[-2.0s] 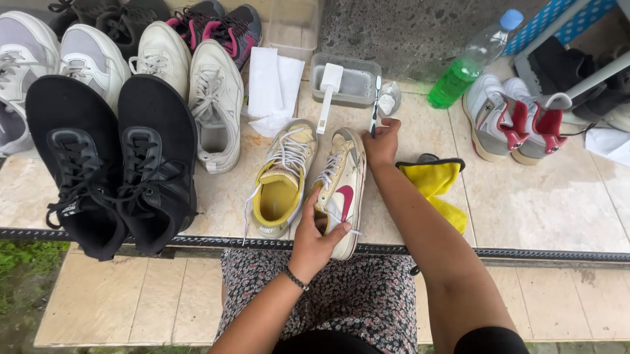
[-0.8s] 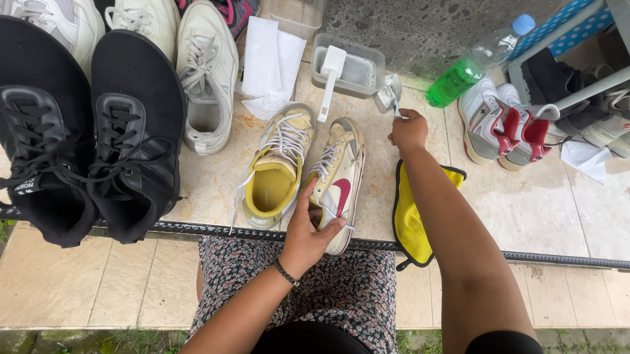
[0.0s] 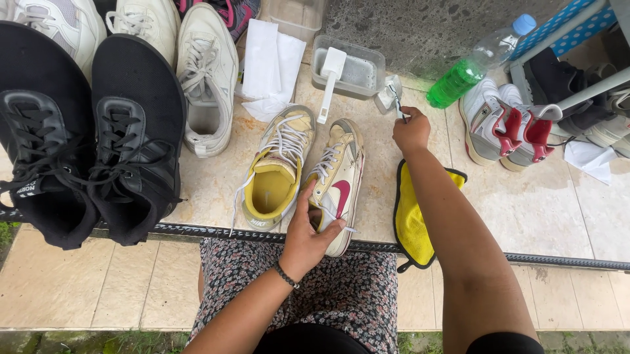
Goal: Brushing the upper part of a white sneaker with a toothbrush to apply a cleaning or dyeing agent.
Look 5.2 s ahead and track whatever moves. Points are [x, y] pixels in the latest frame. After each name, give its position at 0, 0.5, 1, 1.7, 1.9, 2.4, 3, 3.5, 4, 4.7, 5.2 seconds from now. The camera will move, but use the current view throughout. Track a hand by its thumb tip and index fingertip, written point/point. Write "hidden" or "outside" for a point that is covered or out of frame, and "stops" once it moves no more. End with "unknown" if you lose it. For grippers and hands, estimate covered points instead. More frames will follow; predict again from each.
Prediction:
white and black toothbrush: [399, 106] [402, 107] [403, 106] [409, 111] [422, 110] [391, 217] [370, 192] [370, 202] [373, 206] [373, 182] [373, 188]
left hand: [349, 219]/[317, 179] [349, 218]/[316, 177] [348, 219]/[315, 178] [349, 218]/[316, 178] [343, 221]/[314, 183] [359, 218]/[320, 173] [355, 217]/[331, 185] [349, 214]/[328, 185] [350, 214]/[327, 185] [351, 215]/[330, 185] [355, 216]/[333, 189]
right hand: [402, 120]/[403, 111] [406, 120]/[408, 114] [407, 121]/[407, 111] [415, 120]/[413, 114] [426, 123]/[423, 116] [397, 240]/[396, 219] [372, 219]/[374, 196] [370, 229]/[373, 203] [375, 232]/[376, 206] [374, 204]/[376, 180] [373, 210]/[377, 186]

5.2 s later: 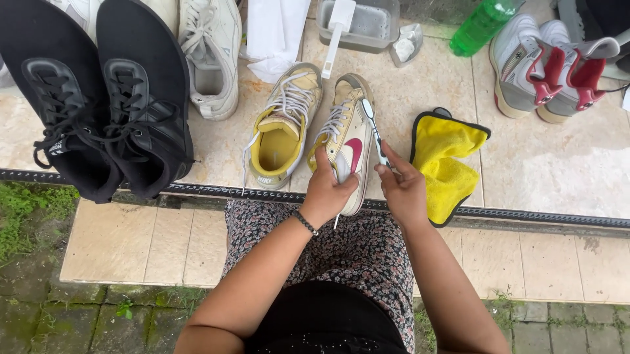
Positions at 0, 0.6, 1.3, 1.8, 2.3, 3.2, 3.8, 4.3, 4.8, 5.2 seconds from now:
white and black toothbrush: [379, 146] [388, 161] [389, 159] [392, 156] [389, 150] [390, 172] [394, 198] [378, 188] [382, 186] [376, 194]
left hand: [359, 175]/[337, 149] [364, 176]/[345, 147] [364, 177]/[342, 132] [369, 179]/[348, 134] [369, 176]/[343, 131] [369, 179]/[346, 134] [370, 186]/[343, 136] [370, 185]/[341, 133] [370, 186]/[343, 136] [366, 186]/[337, 137]
right hand: [379, 168]/[383, 143] [390, 185]/[390, 161] [391, 183]/[392, 162] [395, 177]/[396, 155] [392, 171]/[392, 147] [396, 198]/[394, 170] [400, 216]/[399, 191] [388, 212]/[383, 188] [392, 205]/[386, 182] [386, 217]/[380, 193]

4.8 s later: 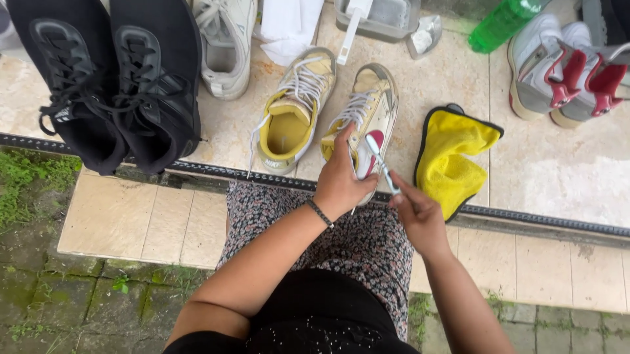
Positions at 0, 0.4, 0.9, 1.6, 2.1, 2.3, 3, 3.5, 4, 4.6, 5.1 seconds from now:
white and black toothbrush: [388, 177] [382, 185] [384, 175] [385, 190] [383, 191] [390, 148] [382, 169] [380, 152] [396, 132] [390, 133] [393, 116]
cream sneaker with pink swoosh: [367, 131] [361, 132] stops
left hand: [376, 177]/[353, 123] [372, 176]/[346, 124] [374, 176]/[350, 123] [372, 173]/[344, 121] [368, 174]/[340, 120] [367, 176]/[339, 123] [364, 173]/[333, 123] [366, 173]/[334, 123] [368, 173]/[335, 122] [372, 175]/[339, 124] [372, 175]/[342, 124]
right hand: [396, 198]/[392, 174] [390, 208]/[386, 184] [390, 197]/[385, 172] [389, 210]/[386, 186] [384, 212]/[385, 188] [393, 167]/[398, 142] [384, 194]/[385, 168] [384, 174]/[386, 147] [399, 151]/[401, 126] [395, 152]/[394, 127] [401, 135]/[398, 109]

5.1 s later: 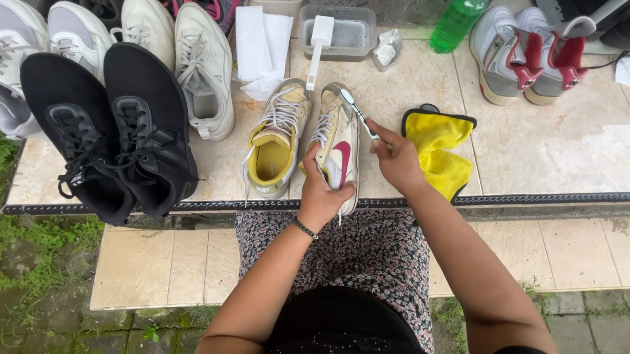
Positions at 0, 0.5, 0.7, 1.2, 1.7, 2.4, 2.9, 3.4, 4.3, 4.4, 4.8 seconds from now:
white and black toothbrush: [367, 127] [375, 127] [382, 137] [392, 122] [361, 199] [366, 166] [372, 182] [365, 186] [370, 225] [388, 220] [368, 193]
left hand: [355, 184]/[320, 142] [357, 183]/[324, 141] [353, 188]/[328, 143] [351, 195]/[338, 146] [328, 158]/[324, 140] [324, 160]/[318, 142] [326, 160]/[321, 141] [325, 161]/[320, 141] [326, 163]/[315, 142] [343, 171]/[314, 144] [338, 168]/[314, 143]
right hand: [378, 142]/[369, 120] [388, 143]/[378, 121] [398, 160]/[392, 130] [402, 139]/[395, 119] [368, 222]/[364, 193] [374, 186]/[371, 161] [380, 203]/[374, 176] [375, 205]/[367, 177] [377, 244]/[372, 214] [393, 238]/[396, 207] [377, 214]/[371, 187]

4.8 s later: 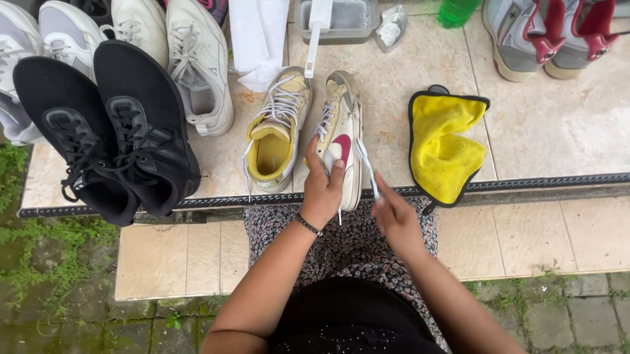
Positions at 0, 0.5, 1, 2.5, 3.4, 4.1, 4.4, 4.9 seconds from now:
white and black toothbrush: [372, 181] [371, 209] [376, 204] [371, 170] [376, 172] [375, 190] [372, 195] [371, 187]
left hand: [338, 157]/[313, 132] [337, 158]/[314, 135] [337, 157]/[314, 135] [337, 157]/[314, 135] [347, 160]/[316, 126] stops
right hand: [382, 202]/[375, 175] [378, 231]/[372, 202] [383, 226]/[378, 196] [378, 191]/[373, 163] [384, 192]/[380, 168] [377, 215]/[374, 185] [373, 216]/[370, 187] [374, 210]/[373, 181]

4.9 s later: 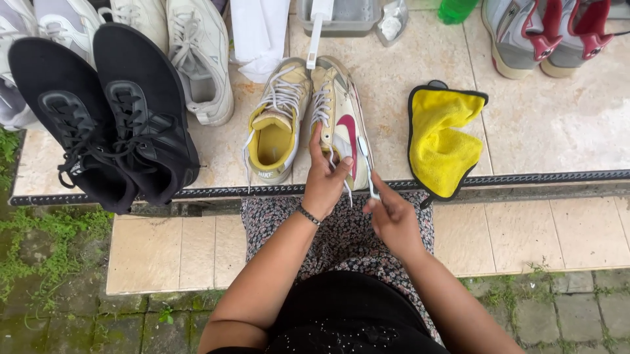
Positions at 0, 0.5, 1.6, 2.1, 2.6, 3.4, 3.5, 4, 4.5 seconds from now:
white and black toothbrush: [370, 181] [377, 180] [471, 116] [448, 33] [345, 44] [348, 30] [347, 29] [348, 47] [352, 105]
cream sneaker with pink swoosh: [339, 123] [340, 123] [342, 125] [352, 132] [352, 139] [346, 139] stops
yellow cloth with black trim: [446, 140] [446, 140] [441, 139] [439, 138] [380, 117] [373, 111] [372, 110] [374, 119] [378, 122]
left hand: [349, 154]/[317, 119] [350, 154]/[318, 119] [347, 155]/[317, 121] [351, 165]/[331, 128] stops
right hand: [372, 203]/[372, 175] [382, 200]/[380, 174] [438, 142]/[444, 130] [441, 77]/[436, 68] [349, 73]/[346, 62] [342, 69]/[343, 60] [344, 68]/[344, 61] [353, 78]/[350, 74] [358, 121]/[356, 108]

